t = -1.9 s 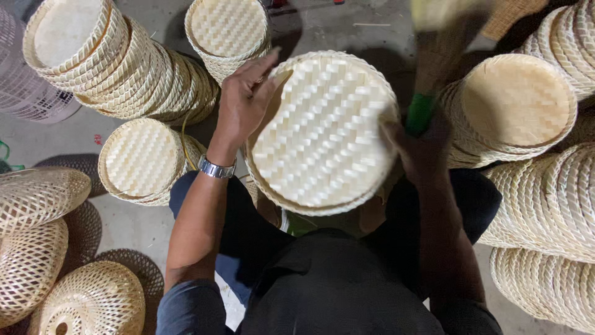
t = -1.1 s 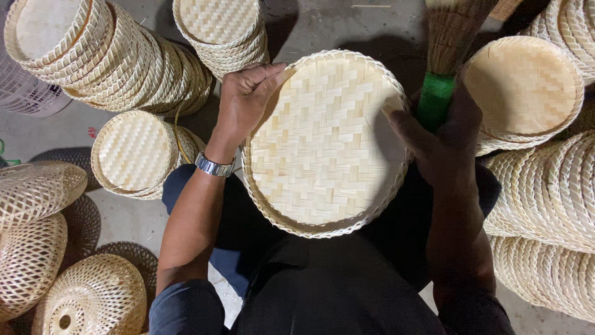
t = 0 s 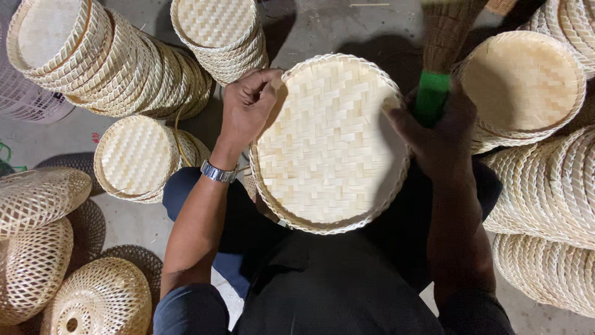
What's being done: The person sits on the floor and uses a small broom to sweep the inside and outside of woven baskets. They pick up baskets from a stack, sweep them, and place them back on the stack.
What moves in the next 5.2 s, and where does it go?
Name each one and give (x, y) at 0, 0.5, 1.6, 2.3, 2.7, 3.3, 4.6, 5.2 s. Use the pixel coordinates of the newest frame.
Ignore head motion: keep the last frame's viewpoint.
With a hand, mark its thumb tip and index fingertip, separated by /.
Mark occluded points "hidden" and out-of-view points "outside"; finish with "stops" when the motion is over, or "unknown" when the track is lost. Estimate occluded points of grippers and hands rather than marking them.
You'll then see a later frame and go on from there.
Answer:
small straw broom with green handle: (442, 52) (446, 54) (493, 44) (476, 40) (450, 42) (437, 7) (410, 5) (393, 33)
round woven bamboo tray: (330, 143) (336, 142) (346, 135) (336, 136) (337, 140) (383, 96) (534, 81) (535, 82)
left hand: (273, 85)/(282, 75) (274, 87)/(284, 80) (279, 93)/(286, 68) (284, 93)/(287, 70) (280, 102)/(283, 78) (269, 91)/(274, 88) (417, 80)/(414, 87) (253, 94)/(255, 98)
right hand: (391, 109)/(415, 99) (392, 111)/(418, 102) (413, 108)/(432, 105) (405, 103)/(429, 95) (396, 108)/(416, 103) (420, 86)/(443, 82) (403, 106)/(418, 97) (390, 106)/(406, 86)

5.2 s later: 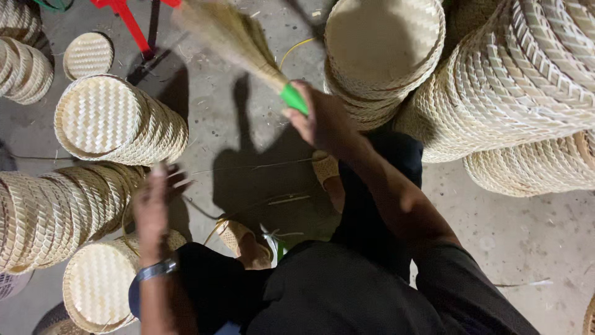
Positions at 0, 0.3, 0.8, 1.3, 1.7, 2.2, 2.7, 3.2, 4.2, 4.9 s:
small straw broom with green handle: (246, 51) (177, 125) (125, 169) (131, 170) (137, 166) (227, 107) (310, 66) (309, 69) (276, 65) (219, 107)
round woven bamboo tray: (384, 39) (384, 39) (392, 32) (399, 29) (397, 32) (393, 38) stops
left hand: (160, 169)/(170, 165) (194, 134)/(204, 125) (155, 171)/(151, 165) (159, 167)/(156, 163) (164, 169)/(161, 162) (246, 113)/(253, 107) (325, 82)/(330, 78) (328, 99)/(331, 85) (291, 80)/(297, 75) (107, 235)/(82, 233)
right hand: (285, 114)/(290, 88) (236, 173)/(231, 147) (348, 68)/(359, 73) (359, 70)/(368, 74) (366, 69)/(373, 63) (402, 112)/(397, 109) (437, 92)/(423, 85) (426, 99)/(412, 98) (358, 129)/(347, 130) (259, 145)/(259, 133)

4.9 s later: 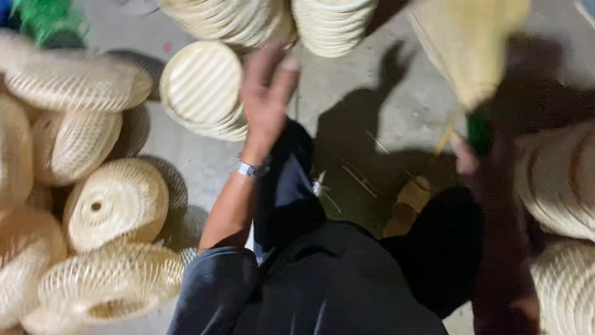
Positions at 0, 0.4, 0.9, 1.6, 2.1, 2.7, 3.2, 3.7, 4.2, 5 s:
small straw broom with green handle: (472, 74) (426, 81) (417, 99) (434, 86) (345, 89) (588, 61) (551, 62) (458, 128) (404, 141) hidden
round woven bamboo tray: (202, 82) (202, 87) (205, 87) (167, 51) (362, 12) (395, 56) (415, 99) (386, 42) (361, 0) outside
left hand: (290, 74)/(276, 52) (196, 119)/(179, 126) (197, 121)/(188, 126) (129, 85)/(132, 75) (311, 32)/(310, 10) (321, 69)/(328, 59) (417, 179)/(438, 139) (350, 49)/(361, 32) (365, 48)/(367, 44) (580, 212)/outside
right hand: (457, 139)/(465, 129) (428, 138)/(437, 139) (423, 147)/(437, 141) (433, 138)/(449, 118) (374, 122)/(371, 99) (513, 109)/(526, 114) (486, 109)/(493, 128) (481, 148)/(484, 131) (417, 178)/(422, 164) (393, 195)/(394, 180)

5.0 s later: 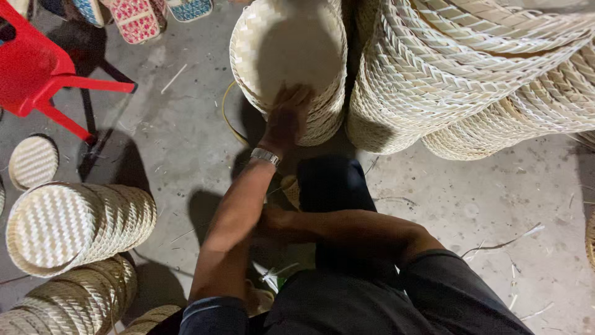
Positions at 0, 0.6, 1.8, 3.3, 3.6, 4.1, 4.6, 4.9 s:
small straw broom with green handle: hidden hidden (209, 242) outside outside (135, 203) (142, 147) (109, 183)
round woven bamboo tray: (288, 54) (276, 68) stops
round woven bamboo tray: outside outside outside outside outside outside (111, 221) (87, 263)
left hand: (306, 108)/(314, 92) (266, 121)/(261, 93) outside outside outside (24, 329)/(7, 321) (131, 296)/(72, 302) (50, 316)/(52, 290)
right hand: (256, 237)/(244, 230) (263, 232)/(251, 225) (227, 243)/(230, 226) (45, 313)/(7, 306) (124, 322)/(88, 327) (175, 209)/(163, 199) (160, 202)/(166, 187) (146, 230)/(152, 213)

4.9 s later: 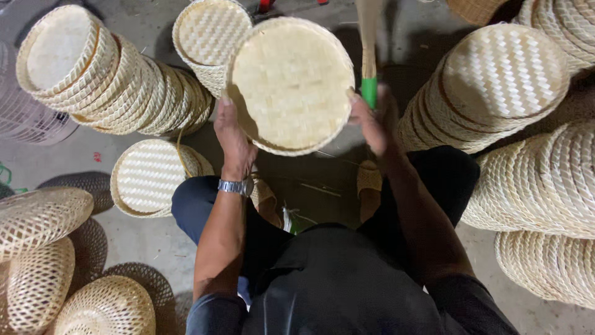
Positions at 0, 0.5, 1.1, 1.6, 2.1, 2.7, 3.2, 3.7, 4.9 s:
small straw broom with green handle: (368, 47) (279, 144) (378, 20) (363, 106) (324, 154) (328, 154) (330, 153) (331, 146) (320, 149)
round woven bamboo tray: (290, 86) (261, 83) (325, 104) (294, 49) (506, 54) (508, 73) (482, 86) stops
round woven bamboo tray: (151, 177) (151, 177) (151, 177) (151, 177) (151, 177) (151, 177) (151, 177) (151, 177) (45, 181)
left hand: (227, 98)/(233, 84) (230, 105)/(218, 86) (259, 120)/(259, 104) (242, 87)/(246, 89) (427, 33)/(419, 34) (440, 53)/(437, 51) (421, 35)/(418, 35) (144, 119)/(144, 117) (63, 223)/(50, 220)
right hand: (347, 100)/(357, 94) (317, 150)/(308, 137) (378, 85)/(379, 75) (389, 125)/(391, 119) (345, 168)/(344, 161) (344, 170)/(342, 161) (351, 169)/(349, 158) (361, 162)/(357, 149) (354, 155)/(351, 146)

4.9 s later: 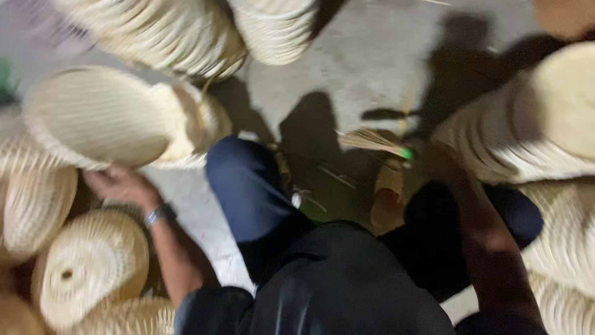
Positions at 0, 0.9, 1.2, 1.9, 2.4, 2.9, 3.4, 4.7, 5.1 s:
small straw broom with green handle: (377, 142) (413, 89) (454, 82) (506, 91) (391, 131) (386, 183) hidden hidden (484, 185)
round woven bamboo tray: (98, 118) (366, 91) (337, 82) (386, 146) (377, 88) (412, 33) outside (560, 117) (562, 119)
left hand: (109, 164)/(93, 158) (336, 117)/(325, 85) (294, 115)/(286, 88) (397, 210)/(419, 185) (348, 93)/(346, 68) (413, 63)/(417, 45) (565, 158)/(591, 153) (528, 178)/(569, 165) (526, 164)/(573, 172)
right hand: (414, 158)/(412, 147) (422, 136)/(434, 118) (436, 160)/(454, 147) (439, 152)/(449, 150) (437, 199)/(438, 171) (411, 185)/(415, 176) (396, 193)/(397, 185) (398, 191)/(397, 188) (488, 224)/(489, 207)

